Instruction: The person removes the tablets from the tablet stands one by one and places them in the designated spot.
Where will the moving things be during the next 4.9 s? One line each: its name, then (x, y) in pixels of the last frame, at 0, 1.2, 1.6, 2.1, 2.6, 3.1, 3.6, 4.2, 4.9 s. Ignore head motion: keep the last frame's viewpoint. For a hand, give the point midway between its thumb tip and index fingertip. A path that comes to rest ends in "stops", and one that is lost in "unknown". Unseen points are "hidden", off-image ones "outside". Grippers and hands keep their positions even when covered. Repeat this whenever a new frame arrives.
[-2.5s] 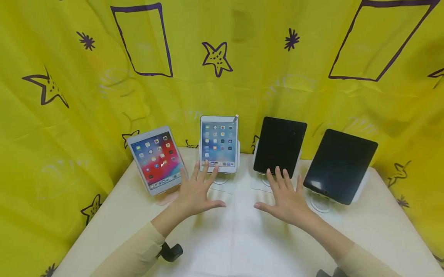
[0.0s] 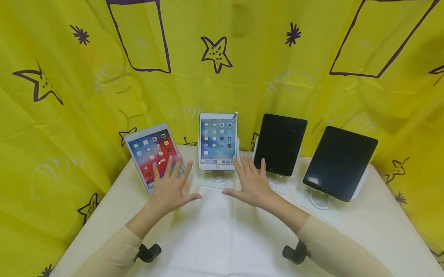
left hand: (199, 179) (178, 177) (167, 176) (153, 173) (143, 175) (145, 176) (146, 176) (148, 178) (148, 179)
right hand: (231, 174) (216, 167) (207, 167) (199, 165) (192, 163) (185, 162) (181, 161) stops

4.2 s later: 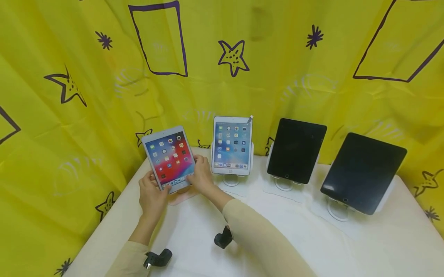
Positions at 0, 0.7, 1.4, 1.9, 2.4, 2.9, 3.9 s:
white tablet with red wallpaper: (170, 160) (168, 161) (168, 162) (170, 164) (179, 174) (188, 184) (202, 210)
left hand: (162, 179) (162, 180) (163, 177) (163, 179) (168, 188) (175, 195) (190, 215)
right hand: (194, 166) (193, 167) (192, 166) (194, 169) (202, 180) (207, 191) (225, 218)

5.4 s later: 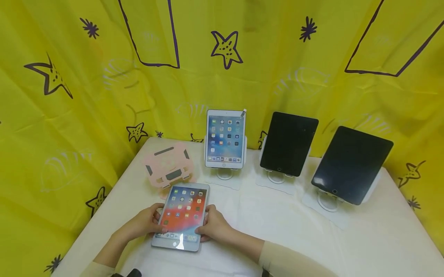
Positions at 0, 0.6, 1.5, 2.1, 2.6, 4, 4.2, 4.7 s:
left hand: (169, 220) (164, 218) (174, 195) (183, 189) (188, 185) (205, 161) (206, 157) (212, 150)
right hand: (203, 222) (197, 220) (196, 205) (199, 195) (206, 185) (233, 160) (238, 158) (245, 150)

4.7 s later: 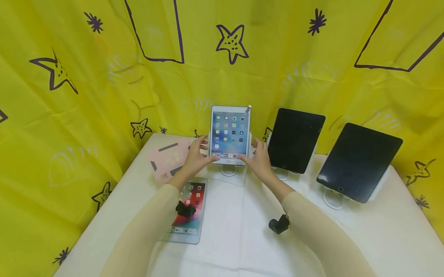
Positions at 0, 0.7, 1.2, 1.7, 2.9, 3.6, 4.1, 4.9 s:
white tablet with blue wallpaper: (230, 135) (230, 135) (229, 135) (229, 135) (231, 138) (233, 146) (233, 160) (235, 189)
left hand: (216, 147) (217, 141) (218, 140) (218, 140) (218, 142) (218, 151) (218, 163) (219, 190)
right hand: (249, 147) (248, 141) (247, 142) (248, 143) (250, 145) (254, 154) (255, 167) (257, 197)

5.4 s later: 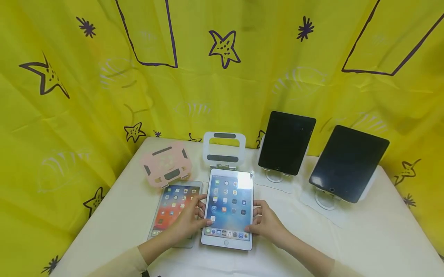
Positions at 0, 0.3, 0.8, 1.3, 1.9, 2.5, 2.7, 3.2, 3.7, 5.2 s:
white tablet with blue wallpaper: (229, 209) (228, 215) (224, 218) (225, 220) (230, 222) stops
left hand: (213, 208) (214, 214) (211, 219) (212, 221) (220, 196) (233, 185) (239, 187) (250, 181) (262, 164) (268, 149)
right hand: (251, 217) (251, 223) (248, 226) (247, 224) (254, 214) (258, 199) (260, 197) (274, 187) (289, 176) (302, 151)

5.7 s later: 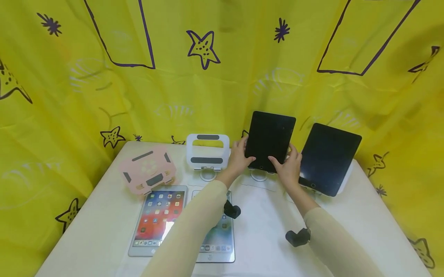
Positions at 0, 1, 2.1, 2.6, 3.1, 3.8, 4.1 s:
black tablet: (269, 142) (271, 144) (274, 150) (273, 161) (271, 174) (264, 196) (263, 205)
left hand: (255, 146) (253, 147) (254, 152) (253, 163) (251, 177) (249, 198) (247, 206)
right hand: (284, 150) (286, 154) (292, 161) (294, 173) (293, 185) (287, 204) (284, 212)

